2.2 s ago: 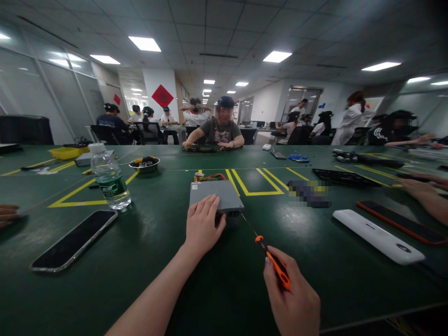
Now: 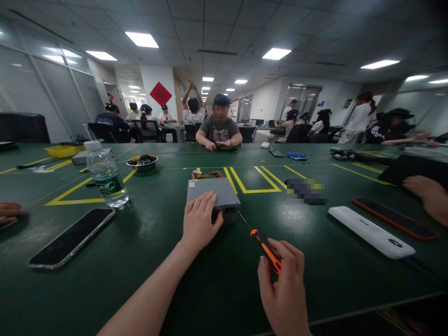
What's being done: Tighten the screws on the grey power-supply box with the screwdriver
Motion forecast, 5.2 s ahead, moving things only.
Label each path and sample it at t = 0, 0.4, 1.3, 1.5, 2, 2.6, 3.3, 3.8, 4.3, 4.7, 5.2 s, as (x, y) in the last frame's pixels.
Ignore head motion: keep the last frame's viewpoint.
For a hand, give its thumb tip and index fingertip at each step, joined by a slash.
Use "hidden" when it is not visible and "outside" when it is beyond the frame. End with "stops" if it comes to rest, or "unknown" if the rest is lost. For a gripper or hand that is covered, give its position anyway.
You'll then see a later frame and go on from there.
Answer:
orange and black screwdriver: (261, 243) (261, 242) (262, 244) (260, 241) (260, 242) (260, 240) (264, 233) (260, 240) (257, 240) (261, 238) (250, 242)
right hand: (264, 256)/(267, 239) (264, 258)/(263, 243) (270, 258)/(266, 245) (265, 257)/(266, 241) (266, 257)/(267, 241) (264, 260)/(266, 242) (271, 248)/(270, 235) (266, 256)/(263, 237) (263, 259)/(261, 240) (271, 255)/(269, 243) (256, 258)/(253, 244)

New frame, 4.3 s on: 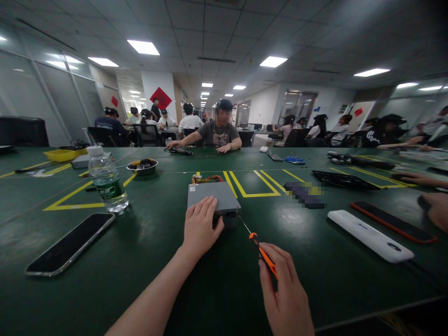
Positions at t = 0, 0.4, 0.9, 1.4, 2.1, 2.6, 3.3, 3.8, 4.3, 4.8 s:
orange and black screwdriver: (259, 245) (263, 243) (252, 248) (248, 245) (244, 246) (240, 247) (242, 248) (244, 244) stops
right hand: (265, 264)/(262, 246) (273, 261)/(270, 248) (258, 264)/(254, 249) (252, 263)/(251, 247) unknown

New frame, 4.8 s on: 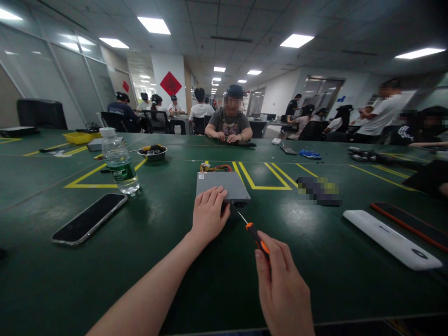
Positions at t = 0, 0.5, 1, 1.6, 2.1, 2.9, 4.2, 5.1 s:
orange and black screwdriver: (255, 233) (250, 236) (245, 235) (247, 232) (247, 233) (240, 231) (236, 230) (243, 231)
right hand: (258, 254)/(256, 234) (252, 257)/(253, 235) (247, 260)/(244, 237) (250, 253)/(246, 236) (250, 254)/(247, 236) (233, 240)/(235, 232) (239, 265)/(232, 253) (254, 255)/(239, 238)

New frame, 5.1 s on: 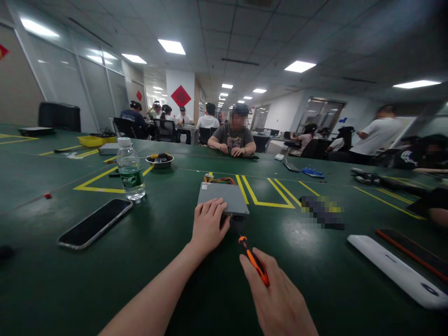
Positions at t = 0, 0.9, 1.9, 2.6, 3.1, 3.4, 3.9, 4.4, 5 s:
orange and black screwdriver: (248, 250) (248, 247) (240, 263) (243, 260) (267, 261) (265, 259) (262, 255) (266, 254) (267, 253)
right hand: (259, 277)/(244, 257) (249, 259)/(251, 253) (242, 256)/(234, 260) (246, 262)/(241, 257) (268, 270)/(268, 259) (267, 267)/(267, 257) (265, 271)/(265, 257) (272, 276)/(270, 256) (273, 274)/(269, 255)

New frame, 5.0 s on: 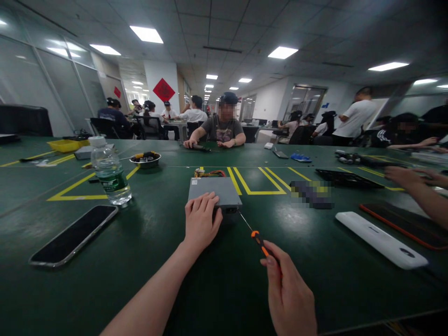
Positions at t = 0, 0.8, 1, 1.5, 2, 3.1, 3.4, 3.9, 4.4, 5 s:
orange and black screwdriver: (260, 242) (259, 242) (253, 240) (259, 245) (244, 243) (232, 247) (235, 246) (241, 243) (244, 245) (237, 246)
right hand: (267, 261)/(263, 243) (261, 262)/(261, 244) (259, 265)/(256, 243) (264, 267)/(259, 248) (250, 266)/(242, 248) (234, 271)/(231, 253) (237, 271)/(235, 252) (245, 267)/(239, 250) (249, 263)/(245, 245) (242, 268)/(238, 249)

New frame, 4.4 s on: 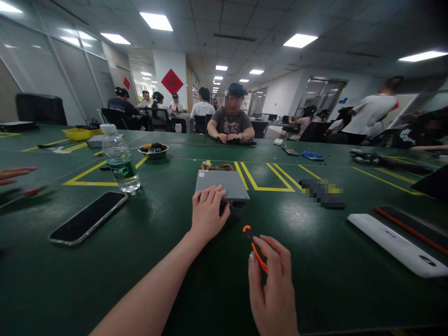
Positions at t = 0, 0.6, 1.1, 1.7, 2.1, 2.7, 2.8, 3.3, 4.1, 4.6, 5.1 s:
orange and black screwdriver: (252, 239) (245, 240) (247, 238) (252, 239) (252, 237) (246, 239) (246, 240) (246, 240) (267, 239) stops
right hand: (257, 258)/(253, 240) (249, 262)/(246, 243) (251, 262)/(249, 242) (257, 259)/(251, 242) (254, 259)/(252, 242) (248, 260)/(247, 242) (246, 262)/(245, 244) (248, 261)/(245, 245) (271, 258)/(267, 246) (270, 258)/(266, 245) (275, 261)/(269, 245)

